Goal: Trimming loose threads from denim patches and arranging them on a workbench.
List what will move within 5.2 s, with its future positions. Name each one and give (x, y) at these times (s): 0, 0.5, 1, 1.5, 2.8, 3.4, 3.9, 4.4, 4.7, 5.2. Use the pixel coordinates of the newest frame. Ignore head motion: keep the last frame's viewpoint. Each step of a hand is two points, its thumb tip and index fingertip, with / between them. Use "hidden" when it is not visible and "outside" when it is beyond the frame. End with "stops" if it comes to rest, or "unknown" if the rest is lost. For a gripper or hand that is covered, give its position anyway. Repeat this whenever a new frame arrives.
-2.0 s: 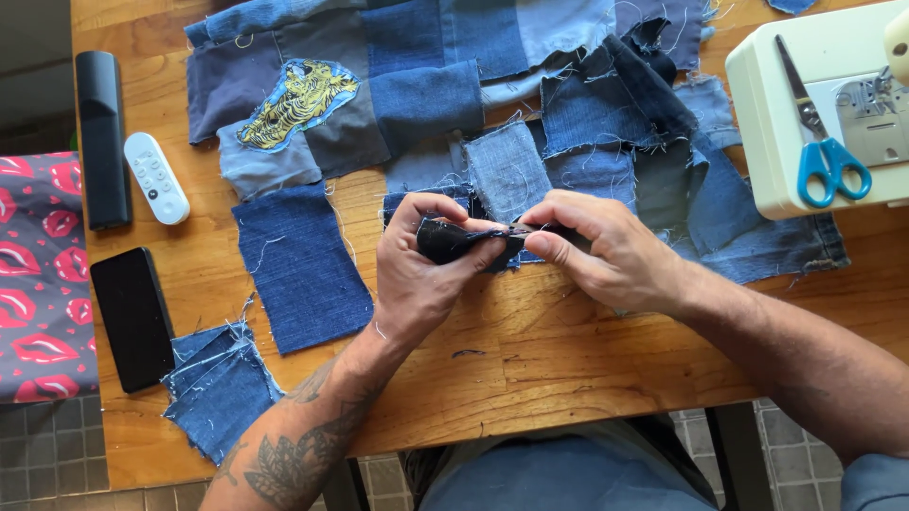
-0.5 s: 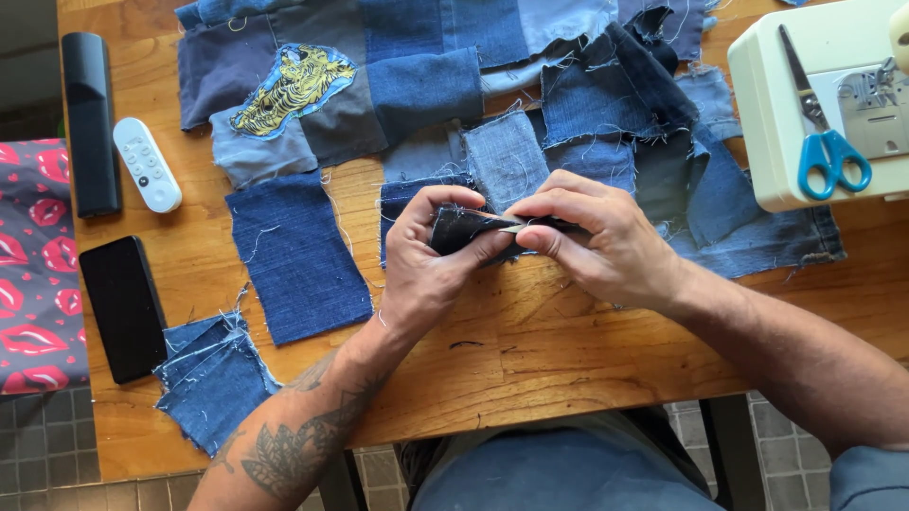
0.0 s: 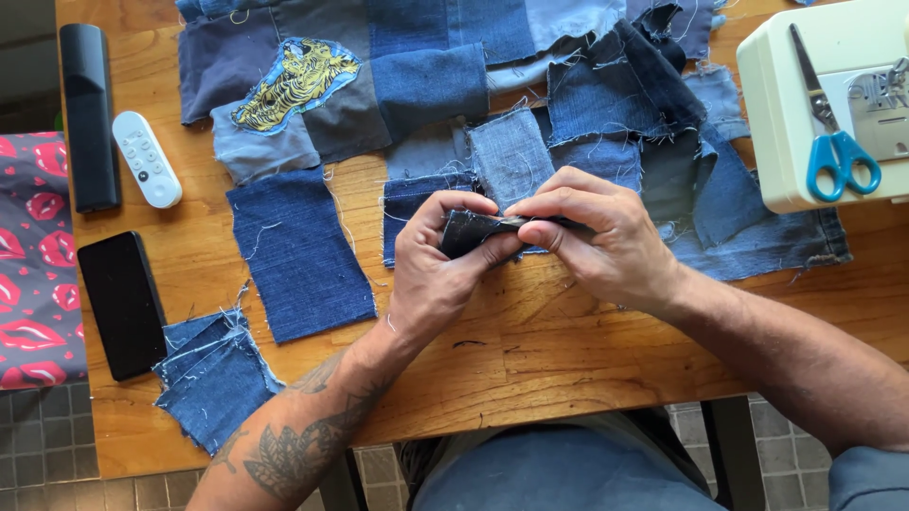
small dark denim patch: (476, 233) (487, 240) (497, 247) (497, 249) (492, 242) (513, 247) (498, 255) (501, 252) (495, 250) (488, 249)
black thread snips: (540, 221) (531, 210) (524, 203) (521, 205) (533, 198) (591, 197) (572, 221) (586, 214) (560, 195) (536, 206)
left hand: (514, 237)/(487, 204) (482, 209)/(488, 206) (487, 208)/(499, 204) (489, 213)/(501, 211) (475, 196)/(487, 189) (494, 222)/(495, 222) (503, 225)/(488, 210) (504, 231)/(484, 210) (495, 222)/(481, 207) (484, 214)/(466, 197)
right hand: (518, 228)/(512, 211) (524, 219)/(522, 192) (514, 208)/(512, 185) (516, 205)/(515, 187) (524, 199)/(522, 180) (536, 187)/(542, 213) (522, 213)/(522, 201) (543, 195)/(540, 199) (529, 223)/(531, 172) (530, 215)/(531, 191)

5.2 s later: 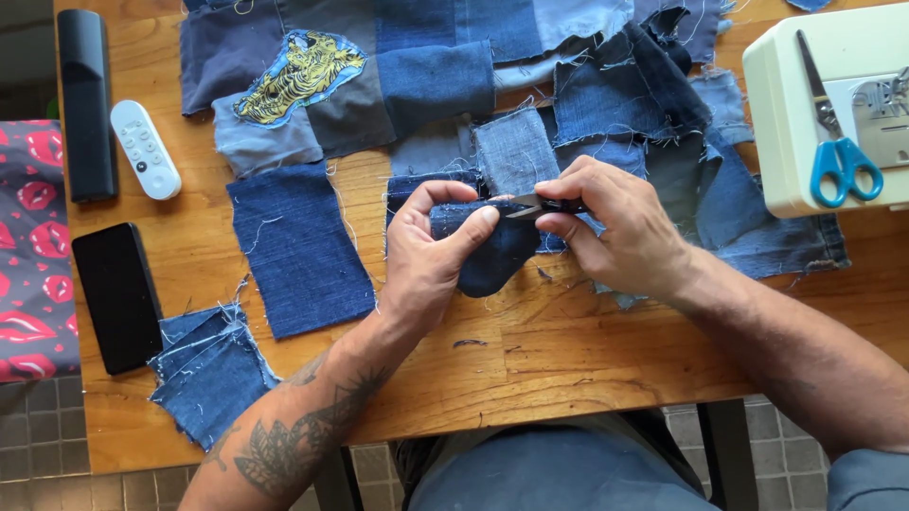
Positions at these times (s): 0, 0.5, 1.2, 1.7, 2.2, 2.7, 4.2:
small dark denim patch: (493, 248) (499, 251) (513, 258) (511, 247) (507, 251) (500, 244) (545, 224)
black thread snips: (544, 206) (537, 205) (573, 214) (599, 195) (616, 164) (623, 164) (622, 178)
left hand: (490, 213)/(472, 196) (494, 219)/(481, 196) (521, 237)/(506, 180) (513, 230)/(508, 189) (524, 244)/(509, 207) (515, 235)/(497, 200) (506, 239)/(505, 262)
right hand: (537, 216)/(539, 191) (538, 208)/(543, 196) (533, 206)/(531, 209) (542, 221)/(547, 189) (564, 166)/(563, 167) (574, 171)/(581, 189) (583, 195)/(571, 203)

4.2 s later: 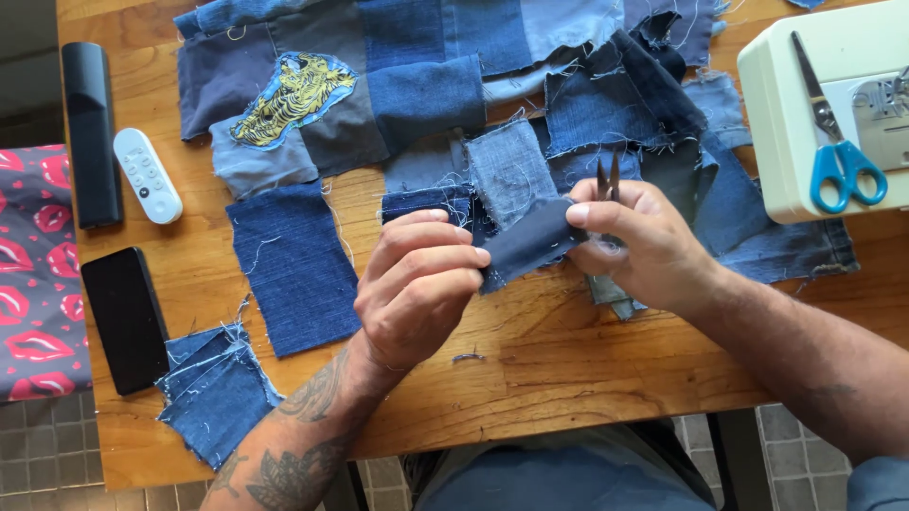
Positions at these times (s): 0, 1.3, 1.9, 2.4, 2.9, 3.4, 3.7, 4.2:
small dark denim patch: (528, 243) (549, 208) (511, 209) (494, 264) (513, 281) (513, 286) (499, 251) (477, 222)
black thread snips: (608, 192) (637, 185) (608, 177) (605, 212) (630, 175) (637, 163) (602, 199) (655, 151)
left hand: (486, 262)/(486, 285) (492, 234)/(490, 198) (458, 219)/(457, 208) (475, 236)/(470, 219) (505, 265)/(488, 234) (504, 263)/(489, 232) (468, 218)/(469, 195) (427, 197)/(438, 184)
right hand: (569, 209)/(558, 218) (612, 218)/(601, 224) (574, 195)/(565, 199) (544, 221)/(539, 202) (575, 181)/(575, 198) (587, 153)/(578, 179) (543, 229)/(549, 218) (604, 145)/(586, 169)

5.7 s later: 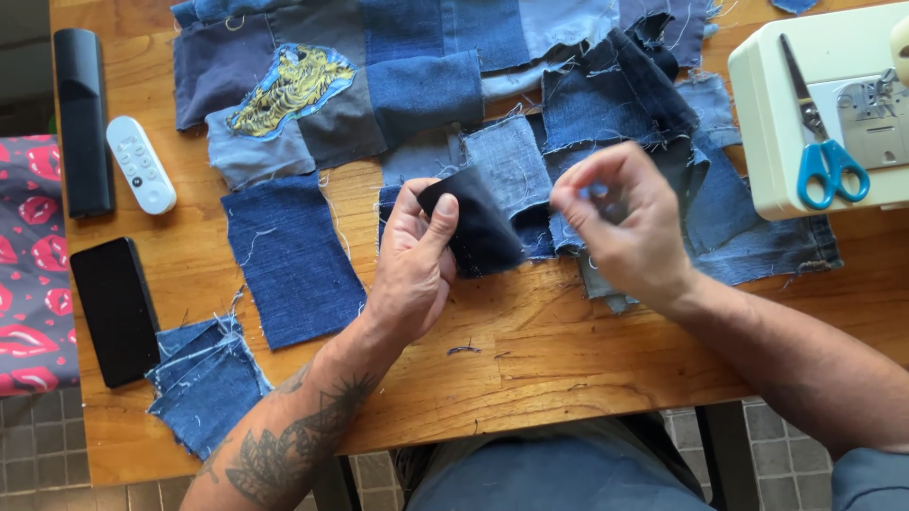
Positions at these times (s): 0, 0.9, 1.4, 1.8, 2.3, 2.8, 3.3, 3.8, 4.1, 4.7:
small dark denim patch: (476, 223) (487, 205) (488, 204) (489, 204) (491, 206) (492, 205) (497, 206) stops
black thread snips: (608, 200) (528, 219) (528, 219) (534, 216) (532, 219) (530, 219) (560, 242) (574, 228) (554, 251) (566, 249)
left hand: (447, 202)/(449, 188) (472, 209)/(466, 198) (476, 215)/(470, 202) (474, 213)/(470, 202) (475, 215)/(471, 203) (477, 218)/(472, 205) (491, 225)/(483, 210) (490, 222)/(482, 205) (492, 230)/(480, 204) (497, 244)/(463, 180)
right hand: (552, 192)/(577, 183) (529, 231)/(531, 204) (528, 229)/(531, 201) (533, 225)/(537, 199) (530, 229)/(536, 203) (527, 229)/(531, 202) (512, 243)/(517, 219) (542, 221)/(542, 215) (515, 239)/(512, 228) (524, 255)/(534, 232)

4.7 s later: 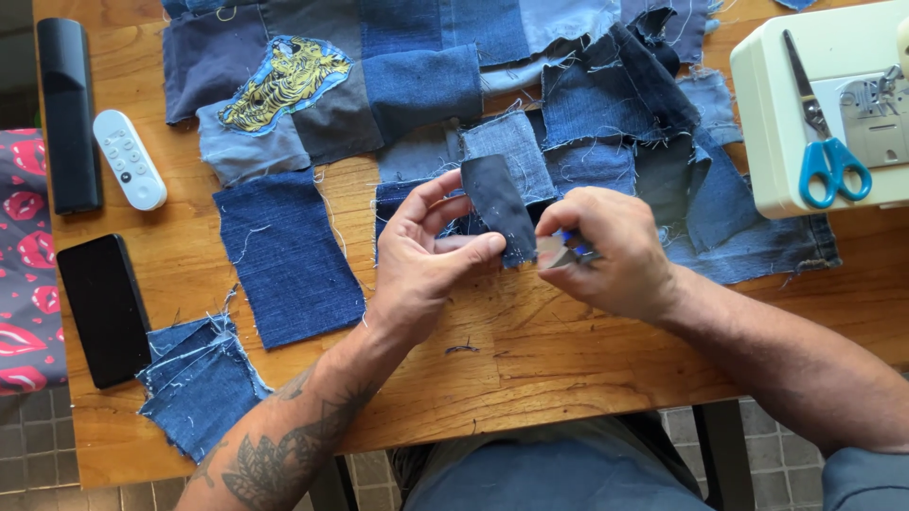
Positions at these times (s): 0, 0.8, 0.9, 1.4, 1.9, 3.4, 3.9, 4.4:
small dark denim patch: (500, 207) (544, 236) (536, 246) (461, 233) (470, 237) (484, 248) stops
black thread snips: (568, 248) (618, 229) (625, 199) (551, 203) (548, 216) (540, 217) stops
left hand: (498, 242)/(462, 177) (502, 238)/(460, 156) (527, 275)/(489, 171) (481, 218)/(461, 196) (504, 234)/(481, 191) (497, 230)/(488, 217) (504, 234)/(495, 221) (501, 236)/(494, 225)
right hand: (526, 254)/(536, 231) (562, 225)/(564, 216) (583, 215)/(578, 202) (543, 206)/(524, 199) (544, 219)/(530, 219) (535, 222)/(519, 222) (534, 224)/(519, 226) (536, 215)/(524, 222)

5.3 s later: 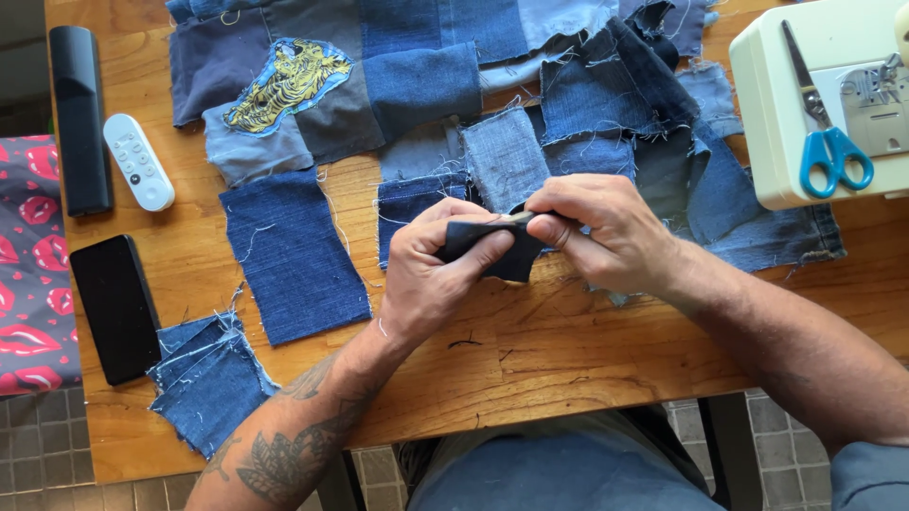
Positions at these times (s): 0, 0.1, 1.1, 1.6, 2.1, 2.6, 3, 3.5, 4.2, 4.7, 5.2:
small dark denim patch: (493, 247) (498, 247) (486, 243) (487, 248) (488, 248) (499, 245) (477, 199) (471, 273) (194, 405) (233, 396) (233, 396)
black thread snips: (537, 217) (547, 206) (528, 224) (526, 227) (524, 230) (565, 209) (570, 200) (569, 231) (550, 270) (567, 223) (671, 132)
frayed denim patchwork strip: (618, 159) (618, 159) (618, 159) (618, 159) (618, 159) (618, 159) (618, 159) (618, 159) (618, 159) (626, 163) (605, 188)
left hand: (509, 234)/(508, 219) (494, 226)/(508, 216) (500, 236)/(502, 219) (506, 240)/(506, 222) (505, 239)/(508, 223) (489, 213)/(492, 207) (417, 177)/(442, 152) (491, 265)/(479, 243) (289, 441)/(222, 366) (418, 267)/(388, 228) (480, 277)/(458, 264)
right hand: (532, 216)/(520, 217) (546, 206)/(531, 207) (528, 229)/(524, 220) (526, 232)/(520, 223) (520, 238)/(518, 227) (546, 202)/(535, 208) (527, 216)/(545, 227) (525, 235)/(535, 248) (516, 269)/(508, 268) (532, 226)/(533, 219) (617, 124)/(620, 135)

